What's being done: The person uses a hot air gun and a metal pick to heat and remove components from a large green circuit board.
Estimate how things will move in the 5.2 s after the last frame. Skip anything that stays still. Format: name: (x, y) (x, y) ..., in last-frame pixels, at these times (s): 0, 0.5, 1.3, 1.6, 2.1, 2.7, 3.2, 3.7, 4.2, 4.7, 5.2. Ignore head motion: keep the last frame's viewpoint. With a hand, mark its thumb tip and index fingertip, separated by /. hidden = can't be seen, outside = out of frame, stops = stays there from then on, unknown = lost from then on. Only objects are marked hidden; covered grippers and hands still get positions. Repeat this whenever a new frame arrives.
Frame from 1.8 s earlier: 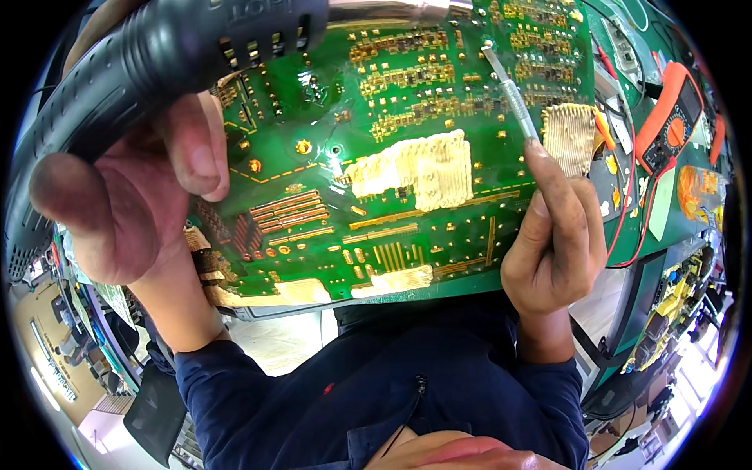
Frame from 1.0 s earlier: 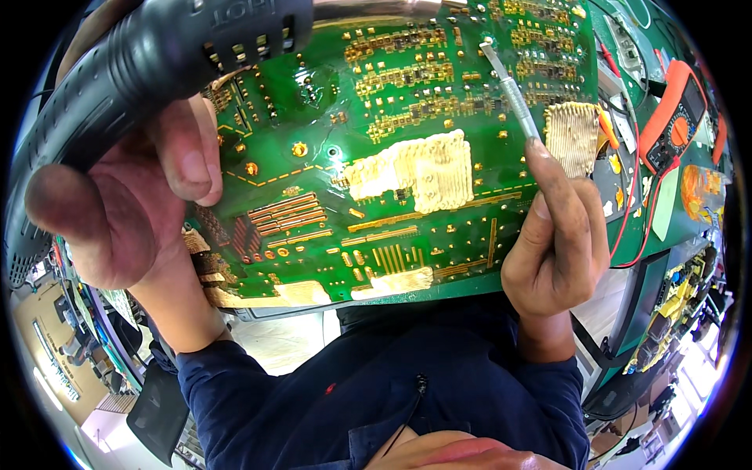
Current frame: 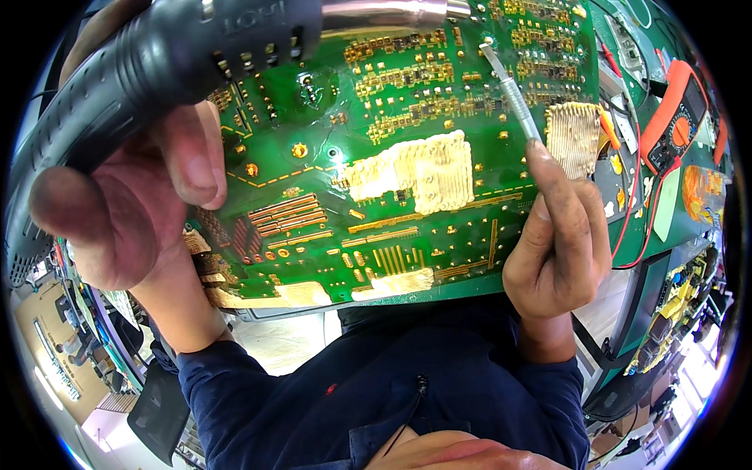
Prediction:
black hot air gun: (143, 68) (178, 72) (129, 76) (128, 74) (155, 75) (157, 80) (149, 84) (143, 86) (140, 87) (139, 91) (138, 96)
metal pick with flat blade: (526, 123) (526, 125) (653, 172) (685, 101) (636, 47) (628, 38) (630, 45) (620, 37) (626, 43) (618, 24) (625, 24)
left hand: (27, 230)/outside (56, 216)/(168, 25) (51, 167)/outside unknown
right hand: (543, 190)/(537, 152) (543, 188)/(537, 150) (664, 227)/(667, 153) unknown

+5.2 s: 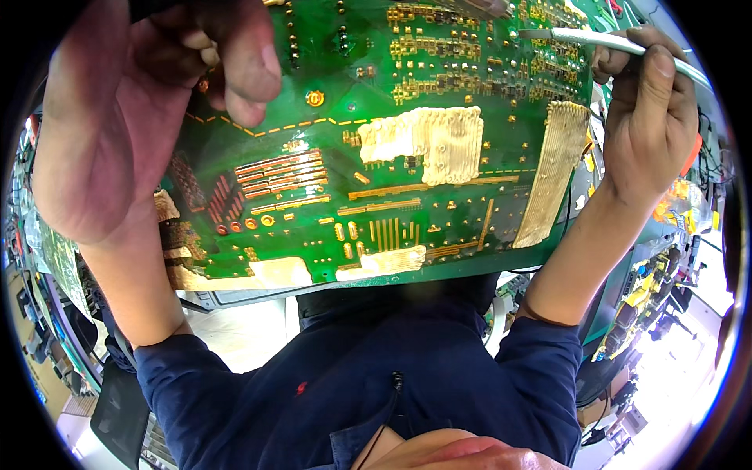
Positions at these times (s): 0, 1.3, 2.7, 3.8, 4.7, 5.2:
black hot air gun: (153, 6) (165, 12) outside outside outside outside
metal pick with flat blade: (620, 43) (617, 41) (552, 151) (517, 142) stops
right hand: (660, 60)/(625, 25) (652, 54)/(616, 23) (534, 147)/(544, 101) (510, 152)/(519, 97) stops

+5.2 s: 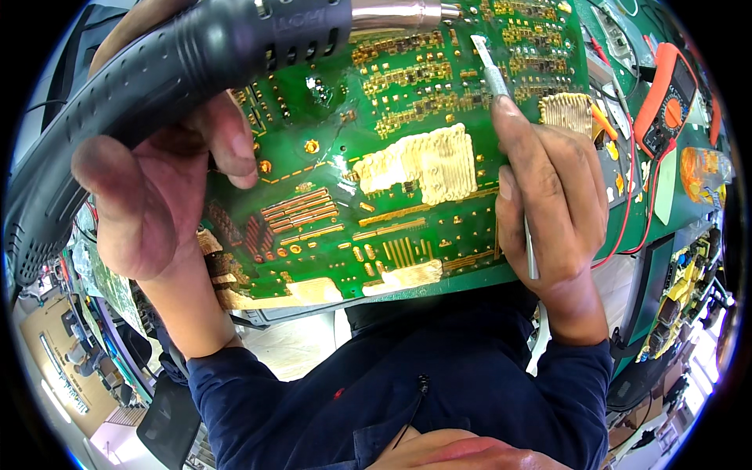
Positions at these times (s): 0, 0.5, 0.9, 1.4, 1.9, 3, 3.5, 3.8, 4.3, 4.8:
black hot air gun: (179, 61) (151, 65) (167, 68) (189, 70) (191, 77) hidden (196, 79) (197, 79) (197, 78) (191, 83)
metal pick with flat blade: (511, 147) (629, 27) outside (535, 3) (526, 2) (519, 1) stops
left hand: (59, 175)/outside (64, 150)/outside (67, 162)/(195, 11) (64, 163)/(202, 16) (63, 169)/(203, 18) unknown
right hand: (509, 158)/(506, 103) (634, 49)/outside outside outside outside outside outside outside outside outside

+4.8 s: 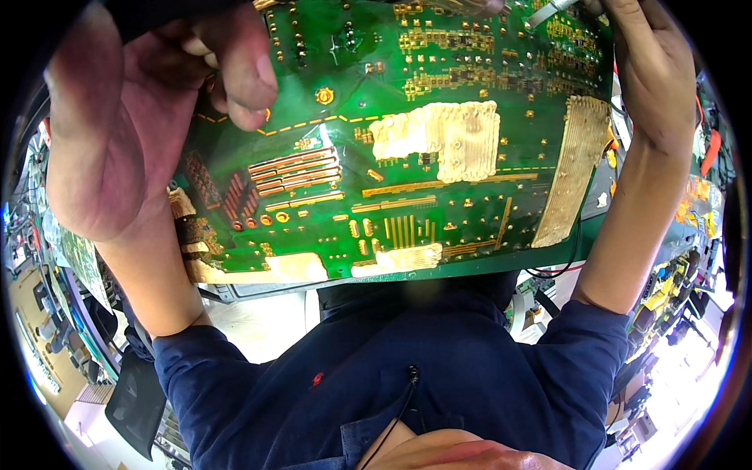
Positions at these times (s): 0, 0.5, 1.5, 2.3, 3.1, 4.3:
black hot air gun: (194, 7) (189, 7) outside outside (153, 18) (489, 5)
metal pick with flat blade: (560, 5) (561, 4) hidden (621, 84) (615, 71) (596, 67)

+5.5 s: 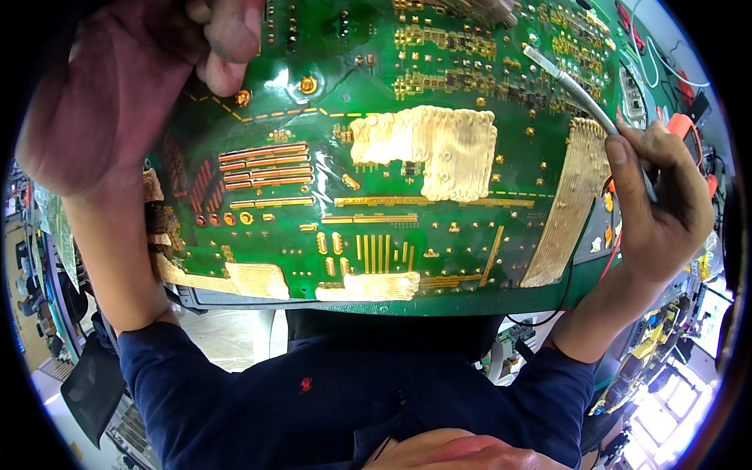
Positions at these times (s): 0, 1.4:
metal pick with flat blade: (600, 114) (548, 198)
right hand: (611, 142)/(633, 116) (497, 371)/(541, 186)

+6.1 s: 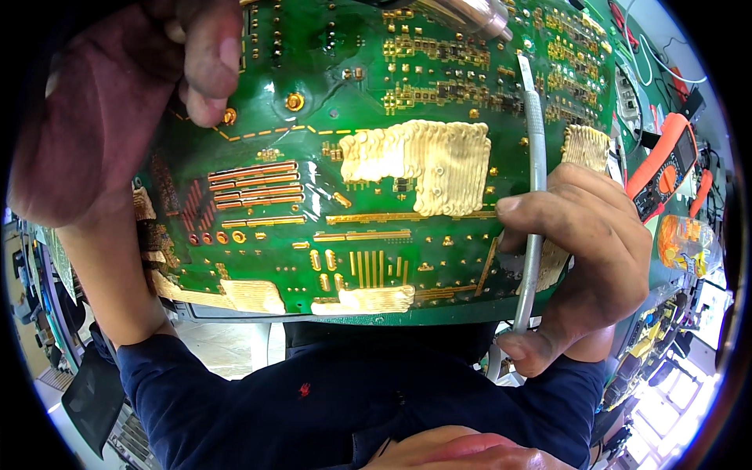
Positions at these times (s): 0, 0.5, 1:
metal pick with flat blade: (538, 194) (532, 189) (550, 174)
right hand: (480, 362)/(512, 200) (484, 328)/(503, 195) (504, 318)/(530, 189)

